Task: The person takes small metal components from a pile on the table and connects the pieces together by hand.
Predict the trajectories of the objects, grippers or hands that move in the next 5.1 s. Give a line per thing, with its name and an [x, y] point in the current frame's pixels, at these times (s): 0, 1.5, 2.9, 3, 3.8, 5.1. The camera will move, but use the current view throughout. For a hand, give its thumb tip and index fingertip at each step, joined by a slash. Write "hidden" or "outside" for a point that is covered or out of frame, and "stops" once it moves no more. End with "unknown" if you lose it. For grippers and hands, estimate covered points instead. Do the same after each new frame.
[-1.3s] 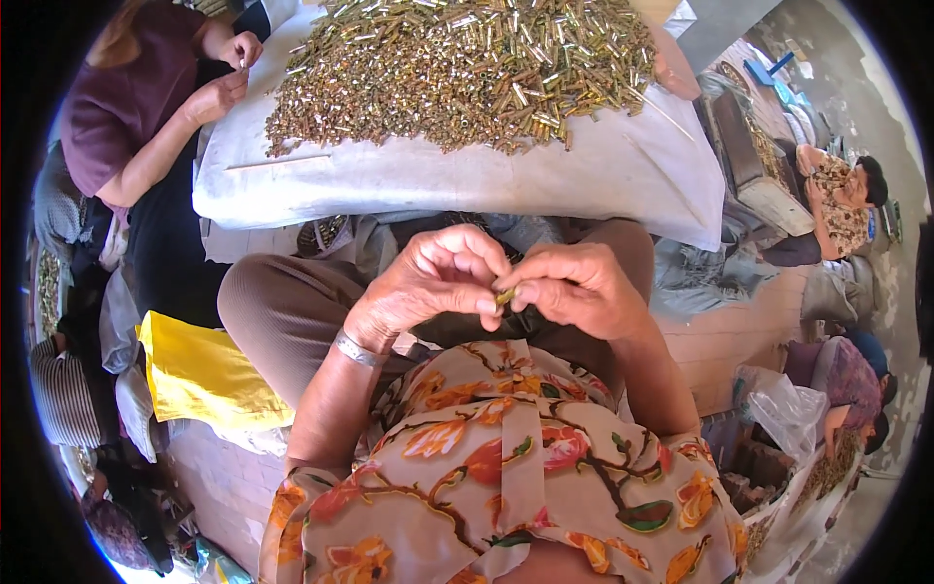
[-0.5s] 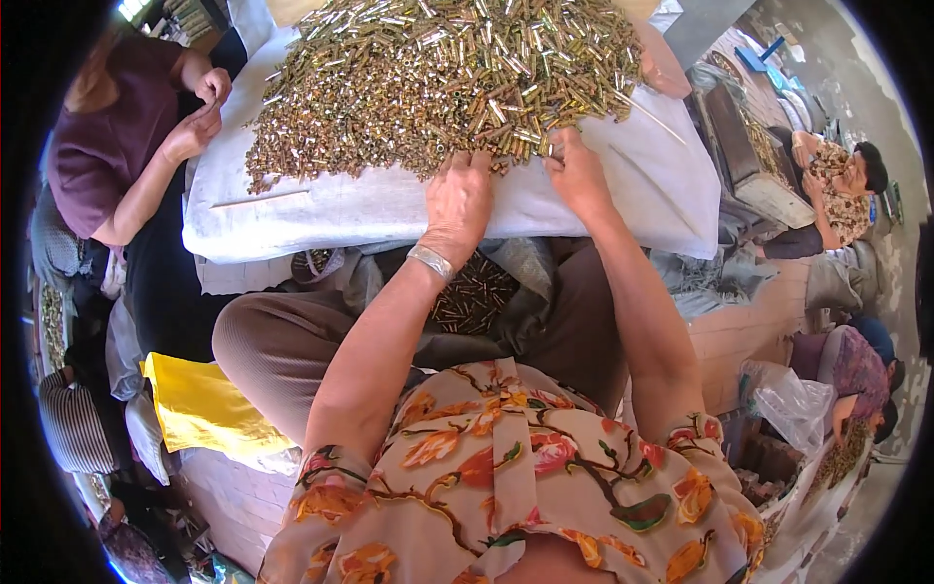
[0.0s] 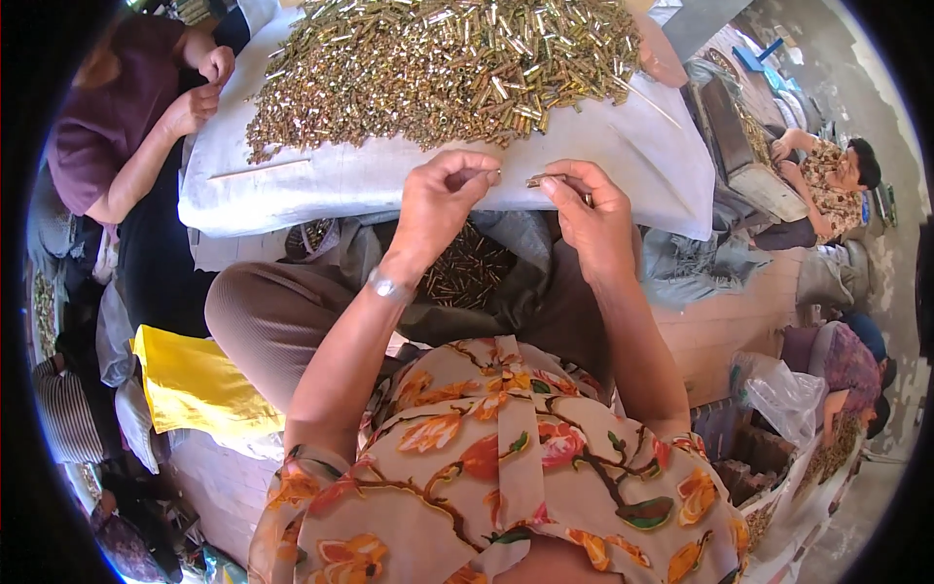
brass sleeve: [539, 181] [487, 246] [498, 230] hidden hidden hidden
small metal plug: [496, 175] [476, 246] hidden hidden hidden hidden
brass sleeve: hidden hidden hidden hidden [548, 147] [492, 260]
left hand: [488, 180]/[491, 170] [465, 244]/[477, 238] [478, 225]/[494, 209] [494, 201]/[497, 194] [503, 155]/[507, 146] [473, 258]/[478, 233]
right hand: [548, 186]/[550, 172] [508, 241]/[498, 235] [521, 216]/[510, 231] [552, 178]/[536, 188] [549, 147]/[552, 139] [504, 257]/[490, 249]

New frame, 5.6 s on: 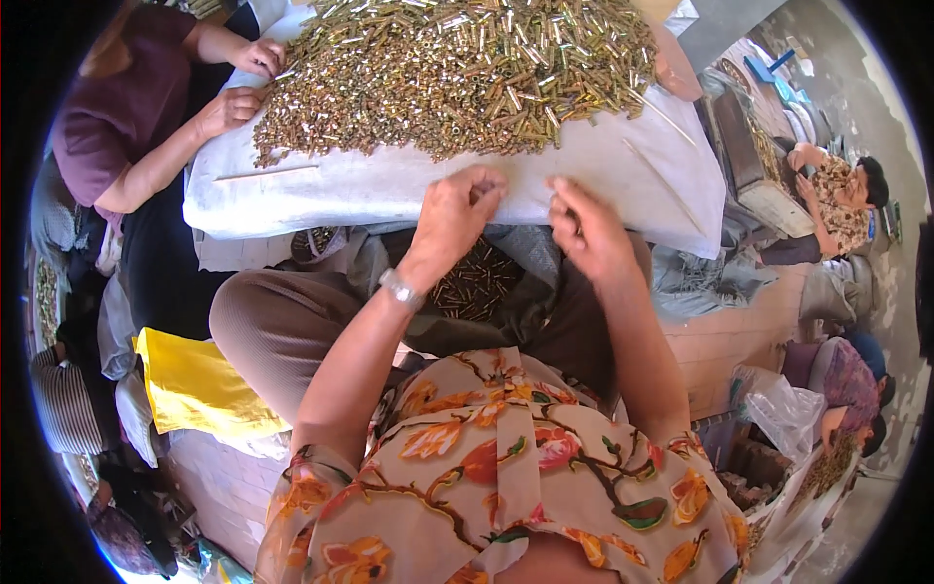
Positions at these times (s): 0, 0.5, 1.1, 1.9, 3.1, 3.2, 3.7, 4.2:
brass sleeve: hidden [559, 131] [560, 185] [511, 242] [483, 267] [482, 264] [478, 265] [484, 291]
left hand: [503, 197]/[501, 190] [513, 155]/[518, 145] [511, 162]/[516, 149] [473, 244]/[483, 233] [455, 264]/[471, 262] [451, 259]/[470, 256] [448, 259]/[466, 254] [465, 288]/[488, 265]
right hand: [564, 182]/[552, 191] [561, 143]/[566, 139] [562, 191]/[558, 173] [516, 250]/[521, 235] [503, 264]/[485, 263] [502, 261]/[486, 256] [496, 273]/[485, 261] [503, 284]/[484, 293]

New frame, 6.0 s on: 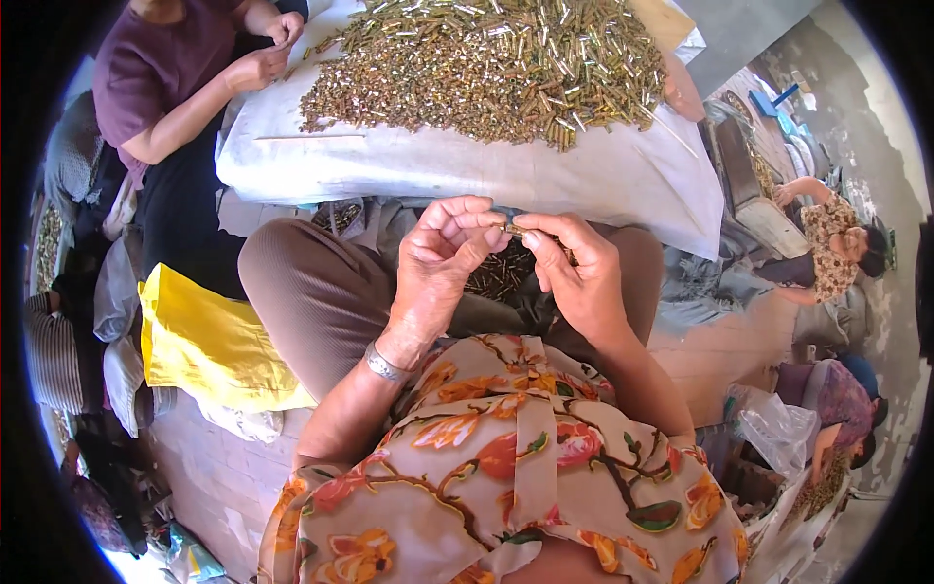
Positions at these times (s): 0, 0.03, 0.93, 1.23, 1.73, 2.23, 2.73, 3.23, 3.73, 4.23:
brass sleeve: [518, 231] [517, 231] [509, 272] [502, 262] [502, 240] [496, 249] [495, 219] [513, 215] hidden hidden
left hand: [492, 231]/[486, 203] [492, 233]/[485, 205] [484, 270]/[499, 259] [474, 261]/[489, 253] [478, 239]/[489, 235] [474, 242]/[485, 234] [467, 226]/[477, 215] [501, 238]/[510, 224] [474, 207]/[473, 193] [516, 149]/[515, 142]
right hand: [533, 239]/[524, 225] [532, 241]/[523, 226] [526, 259]/[511, 262] [519, 252]/[503, 257] [523, 238]/[506, 237] [519, 242]/[504, 248] [553, 203]/[496, 220] [562, 199]/[511, 206] [554, 200]/[527, 208] [568, 145]/[572, 139]

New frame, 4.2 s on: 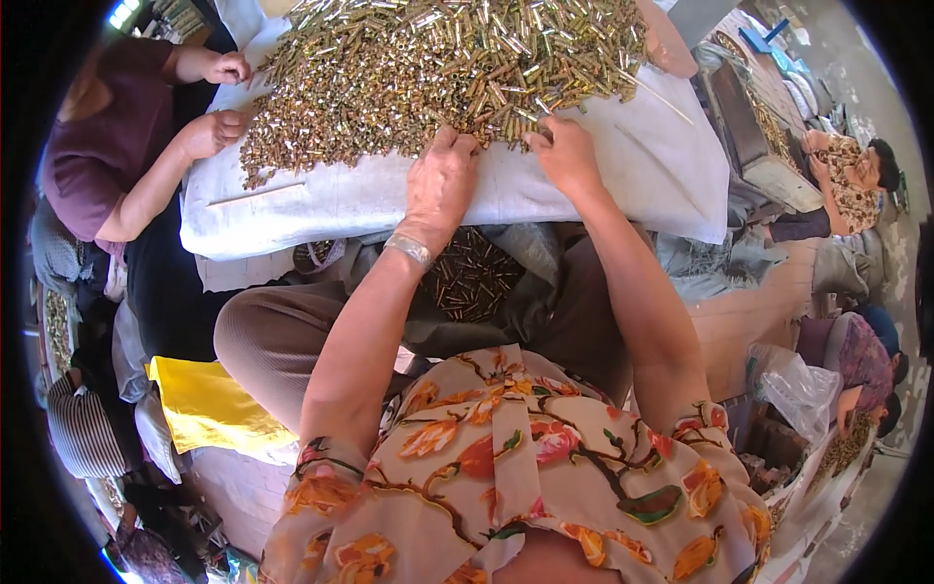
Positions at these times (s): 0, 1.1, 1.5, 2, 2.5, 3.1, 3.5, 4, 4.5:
brass sleeve: hidden hidden [497, 136] [504, 244] [490, 265] [499, 299] [497, 279] hidden hidden
small metal plug: hidden hidden [449, 205] [473, 251] [472, 266] hidden hidden hidden hidden
left hand: [473, 157]/[471, 148] [443, 189]/[439, 182] [442, 208]/[448, 198] [457, 263]/[466, 245] [461, 277]/[467, 259] [473, 304]/[486, 283] [472, 274]/[485, 269] [465, 215]/[469, 210] [454, 162]/[449, 156]
right hand: [537, 135]/[541, 127] [518, 153]/[507, 143] [506, 156]/[500, 132] [510, 254]/[506, 229] [514, 275]/[512, 256] [517, 296]/[503, 286] [519, 273]/[499, 273] [569, 189]/[551, 185] [524, 139]/[518, 131]

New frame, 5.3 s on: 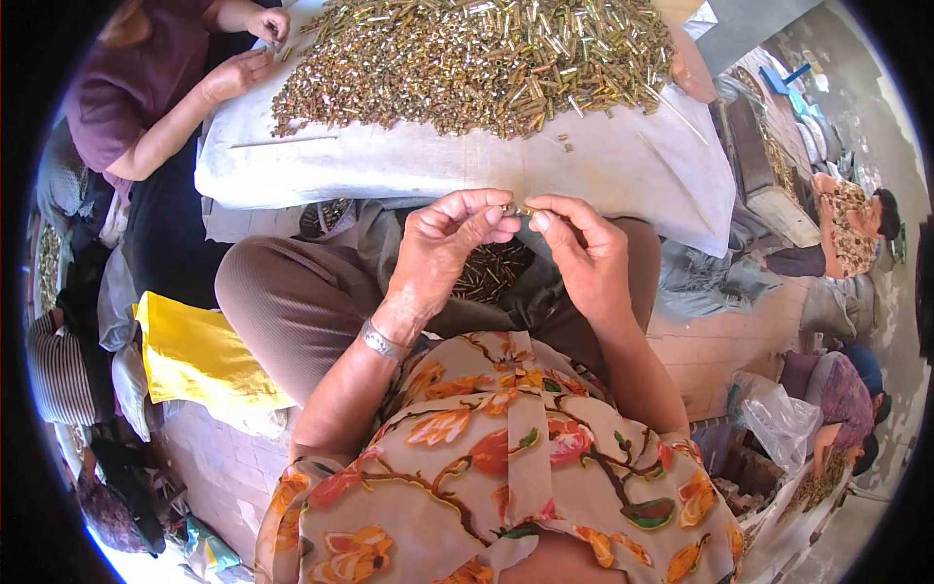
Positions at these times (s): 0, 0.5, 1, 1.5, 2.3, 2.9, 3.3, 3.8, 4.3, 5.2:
brass sleeve: [528, 212] [515, 231] [511, 266] [507, 238] hidden hidden hidden hidden hidden hidden
brass sleeve: hidden hidden hidden hidden hidden [534, 197] [514, 227] [510, 227] [508, 276] [493, 271]
small metal plug: hidden hidden hidden hidden hidden [506, 191] [501, 218] hidden hidden hidden
left hand: [494, 214]/[503, 196] [494, 235]/[500, 222] [488, 260]/[506, 256] [480, 236]/[499, 232] [509, 143]/[507, 136] [493, 190]/[502, 185] [485, 220]/[494, 205] [488, 233]/[494, 216] [496, 280]/[504, 257] [483, 262]/[497, 236]
right hand: [544, 219]/[538, 205] [533, 233]/[530, 218] [533, 256]/[511, 253] [527, 233]/[507, 234] [548, 134]/[535, 123] [547, 211]/[537, 200] [530, 239]/[528, 217] [527, 243]/[527, 219] [529, 270]/[513, 262] [513, 259]/[496, 258]

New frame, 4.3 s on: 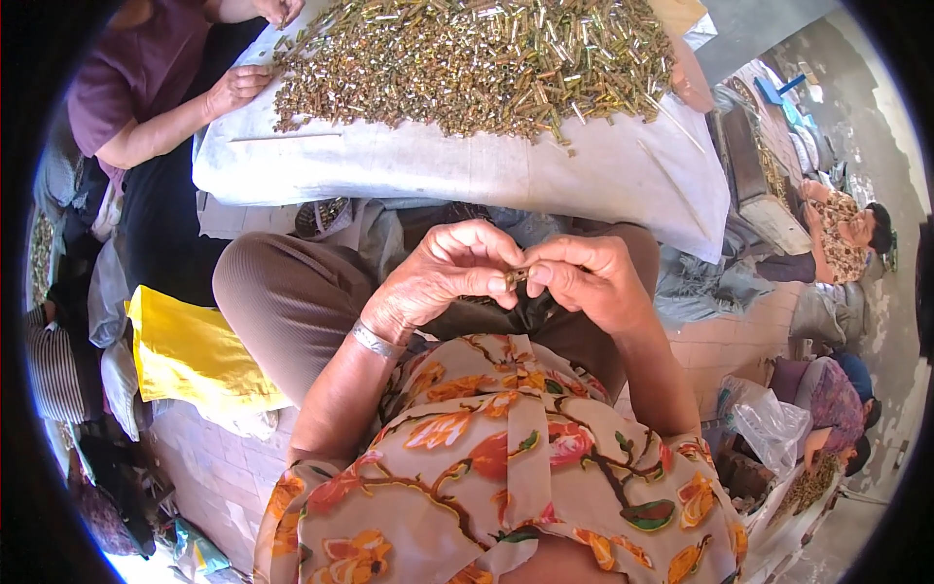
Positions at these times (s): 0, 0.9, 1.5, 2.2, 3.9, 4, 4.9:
brass sleeve: hidden hidden hidden [535, 179] [551, 252] [551, 252] hidden
handful of brass anchors: hidden hidden hidden [560, 214] [562, 266] [567, 261] hidden
left hand: [505, 280]/[512, 257] [492, 262]/[504, 237] [464, 140]/[464, 136] [465, 145]/[461, 134] [522, 230]/[526, 221] [526, 218]/[528, 211] [492, 190]/[499, 181]
right hand: [538, 271]/[521, 263] [521, 260]/[503, 258] [550, 122]/[547, 115] [553, 180]/[534, 181] [554, 228]/[534, 233] [561, 218]/[541, 224] [542, 178]/[537, 169]

